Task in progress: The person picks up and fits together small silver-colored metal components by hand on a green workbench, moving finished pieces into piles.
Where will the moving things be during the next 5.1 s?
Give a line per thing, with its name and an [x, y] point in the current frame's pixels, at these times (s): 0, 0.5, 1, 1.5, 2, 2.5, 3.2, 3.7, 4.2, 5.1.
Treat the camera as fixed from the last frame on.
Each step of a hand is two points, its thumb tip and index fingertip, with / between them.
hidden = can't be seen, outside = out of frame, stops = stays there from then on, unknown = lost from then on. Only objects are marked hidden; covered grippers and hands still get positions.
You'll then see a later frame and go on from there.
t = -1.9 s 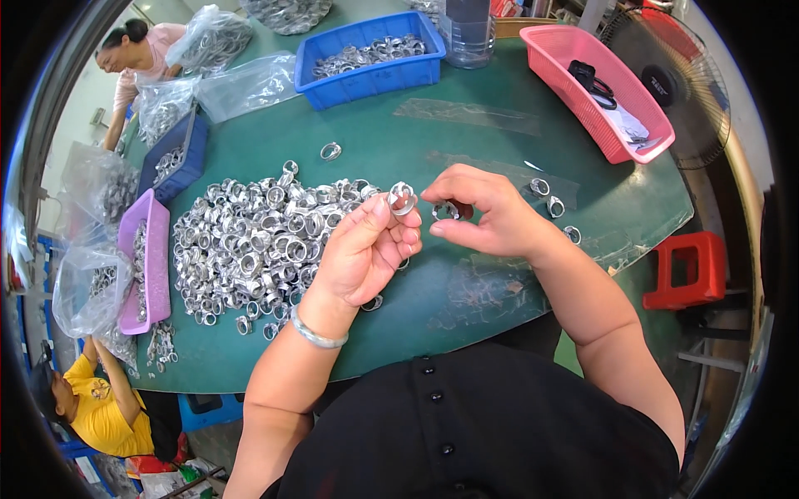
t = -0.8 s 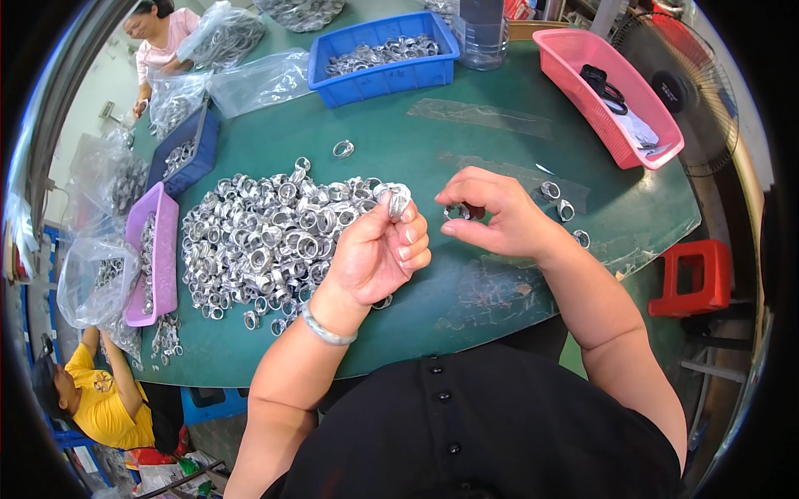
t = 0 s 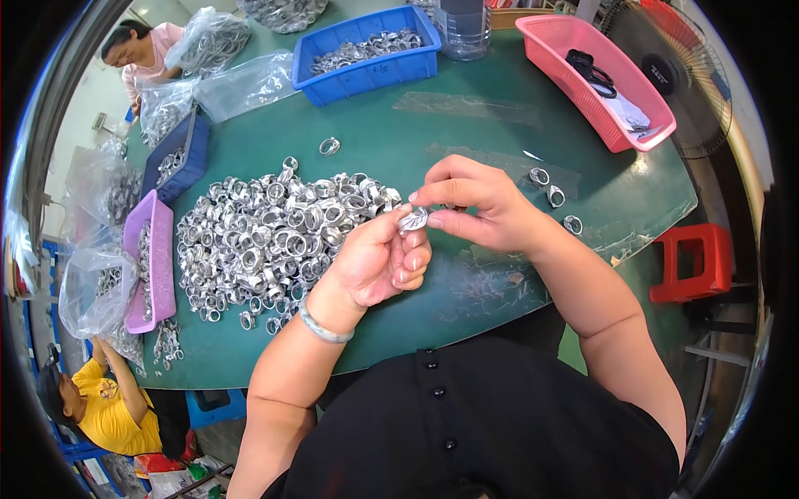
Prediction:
silver metal ring: [413, 220] [416, 217] [414, 218] [413, 205] [412, 206] [413, 207] [412, 205] [409, 206] [401, 198] [429, 181]
left hand: [399, 203]/[408, 237] [401, 204]/[411, 241] [392, 194]/[421, 220] [411, 214]/[422, 186] [412, 216]/[421, 190] [410, 213]/[425, 194] [413, 211]/[422, 195] [414, 215]/[416, 192] [400, 202]/[406, 190] [408, 191]/[405, 155]
right hand: [436, 221]/[415, 200] [433, 219]/[420, 204] [434, 225]/[424, 207] [435, 217]/[428, 203] [434, 219]/[427, 205] [433, 220]/[425, 204] [434, 216]/[427, 202] [432, 215]/[422, 201] [433, 212]/[423, 189] [449, 183]/[430, 149]

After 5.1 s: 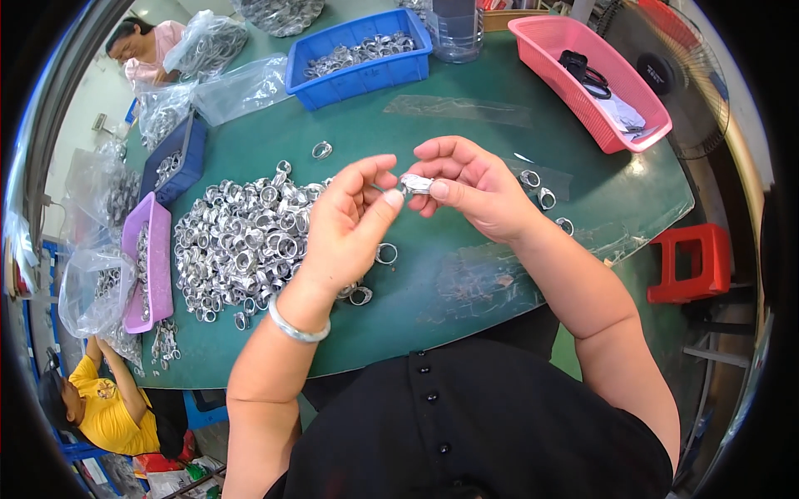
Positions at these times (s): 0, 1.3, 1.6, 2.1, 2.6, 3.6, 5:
silver metal ring: [416, 185] [407, 209] [422, 217] [413, 212] [396, 209] [391, 225] [406, 229]
left hand: [395, 195]/[392, 159] [391, 210]/[395, 191] [402, 215]/[411, 198] [417, 231]/[402, 190] [378, 211]/[395, 188] [384, 222]/[399, 199] [396, 216]/[413, 207]
right hand: [435, 186]/[417, 152] [427, 220]/[407, 186] [427, 214]/[406, 189] [428, 210]/[413, 183] [428, 207]/[412, 186] [429, 202]/[419, 192] [418, 236]/[403, 210]

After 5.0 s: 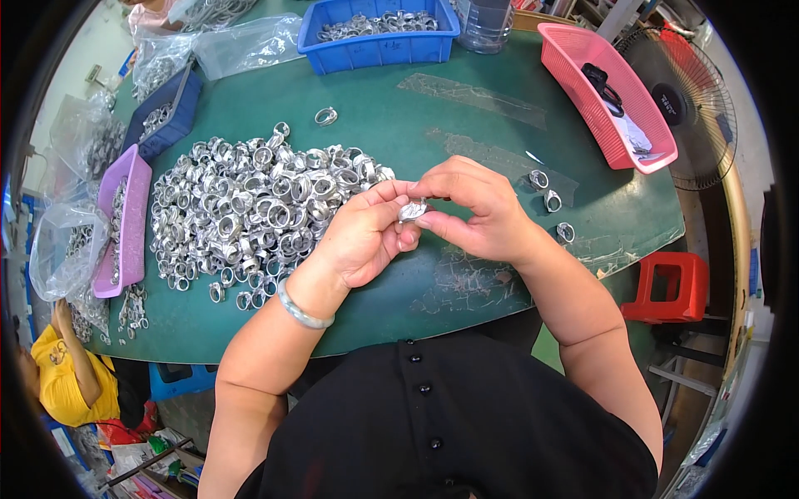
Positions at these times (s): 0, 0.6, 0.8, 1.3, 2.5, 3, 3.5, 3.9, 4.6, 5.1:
silver metal ring: [538, 180] [538, 180] [538, 180] [538, 180] [535, 179] [454, 201] [430, 214] stops
left hand: [401, 196]/[420, 189] [422, 219]/[396, 145] [419, 219]/[390, 142] [411, 219]/[387, 145] [410, 226]/[409, 195] [431, 232]/[421, 186] [427, 227]/[419, 188] [407, 206]/[425, 189] [415, 214]/[435, 191] [419, 218]/[437, 194]
right hand: [425, 220]/[416, 190] [433, 208]/[425, 152] [434, 209]/[425, 150] [436, 208]/[423, 151] [530, 190]/[537, 172] [471, 203]/[449, 177] [433, 230]/[431, 185] [434, 226]/[442, 181] [433, 228]/[444, 189] [429, 232]/[443, 191]

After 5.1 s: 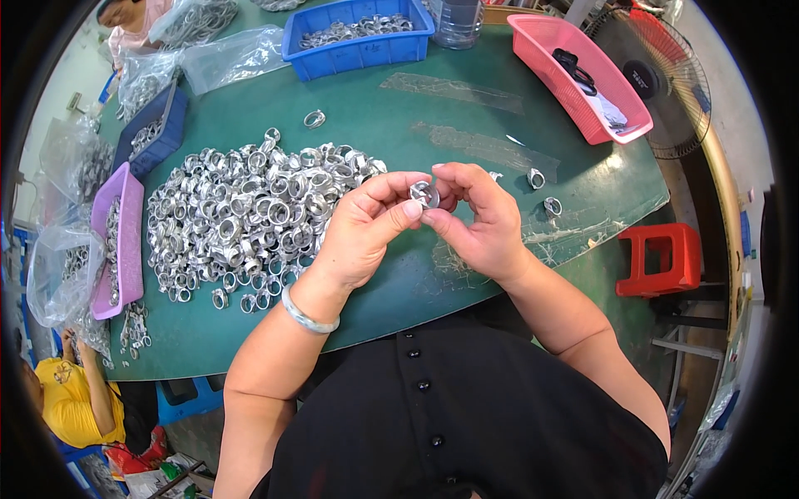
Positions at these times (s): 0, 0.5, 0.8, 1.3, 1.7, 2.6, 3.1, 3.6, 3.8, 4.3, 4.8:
silver metal ring: [496, 176] [496, 176] [496, 176] [496, 180] [492, 182] [447, 214] [439, 208] [415, 198] [406, 199] [403, 201] [414, 206]
silver metal ring: [424, 195] [413, 190] [410, 190] [401, 199] [404, 216] [405, 226] stops
left hand: [414, 200]/[427, 178] [396, 191]/[423, 172] [392, 188]/[422, 172] [391, 182]/[414, 180] [413, 219]/[425, 208] [437, 230]/[432, 202] [415, 212]/[441, 196] [381, 180]/[415, 208] [386, 181]/[398, 218] [389, 180]/[390, 224] [391, 181]/[408, 225]
right hand: [423, 214]/[433, 173] [502, 174]/[504, 154] [521, 189]/[524, 161] [502, 192]/[498, 162] [490, 185]/[489, 172] [448, 221]/[453, 199] [447, 219]/[454, 190] [440, 238]/[432, 209] [430, 251]/[415, 235] [430, 258]/[413, 244] [443, 235]/[437, 214]

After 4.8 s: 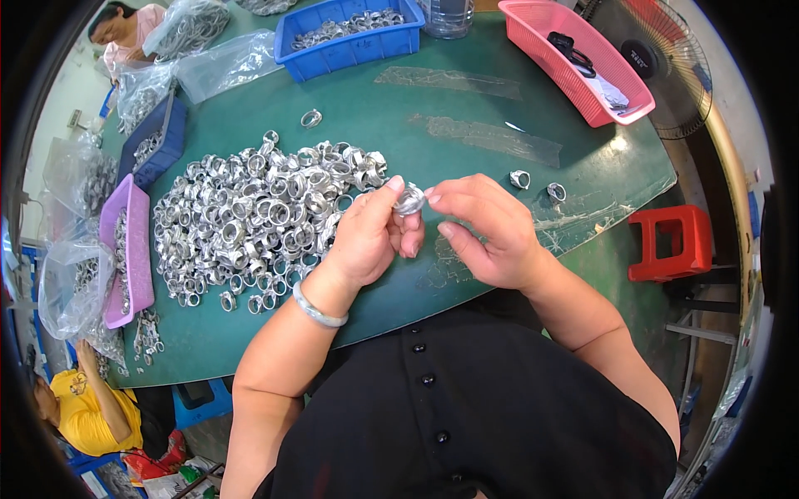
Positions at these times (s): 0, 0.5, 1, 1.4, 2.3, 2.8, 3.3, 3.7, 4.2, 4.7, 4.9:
silver metal ring: [408, 200] [421, 209] [359, 171] [374, 175] [407, 185] [411, 185] hidden hidden hidden hidden hidden
silver metal ring: [519, 180] [519, 180] [519, 180] [519, 180] [520, 180] [518, 182] [479, 189] [457, 211] [443, 208] [431, 209] [433, 213]
left hand: [390, 176]/[409, 219] [401, 185]/[422, 217] [335, 153]/[373, 153] [402, 192]/[400, 179] [385, 179]/[418, 182] [394, 181]/[417, 182] [409, 219]/[418, 195] [447, 234]/[436, 195] [438, 224]/[436, 192] [412, 221]/[421, 181] [416, 228]/[423, 182]
right hand: [444, 228]/[435, 207] [458, 226]/[449, 196] [428, 222]/[411, 192] [421, 213]/[410, 203] [517, 190]/[513, 168] [522, 191]/[510, 167] [480, 207]/[474, 153] [456, 224]/[453, 166] [477, 221]/[477, 174] [550, 206]/[546, 180] [548, 203]/[543, 179]

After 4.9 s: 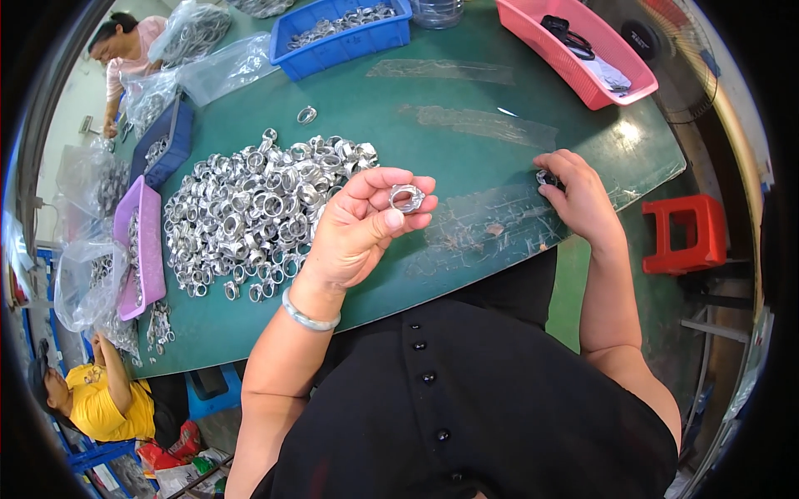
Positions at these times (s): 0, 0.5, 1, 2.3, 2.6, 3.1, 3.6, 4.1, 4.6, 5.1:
silver metal ring: [406, 198] [398, 199] hidden [400, 243] [400, 246] [390, 245] [375, 228] hidden hidden hidden
silver metal ring: [546, 178] [493, 189] [432, 202] [417, 204] [417, 205] [419, 211] [416, 207] [419, 210] [406, 210] hidden
left hand: [397, 215]/[404, 169] [392, 205]/[401, 167] [419, 205]/[427, 205] [391, 192]/[431, 206] [387, 193]/[431, 205] [395, 198]/[414, 220] [411, 222]/[415, 197] [413, 227]/[410, 198] [396, 221]/[397, 193] [360, 263]/[341, 205]
right hand: [545, 189]/[539, 164] [499, 204]/[487, 160] [441, 219]/[426, 166] [426, 220]/[422, 188] [427, 221]/[420, 191] [430, 222]/[419, 198] [430, 221]/[426, 168] [437, 221]/[429, 165] [434, 218]/[421, 186] [400, 252]/[360, 207]

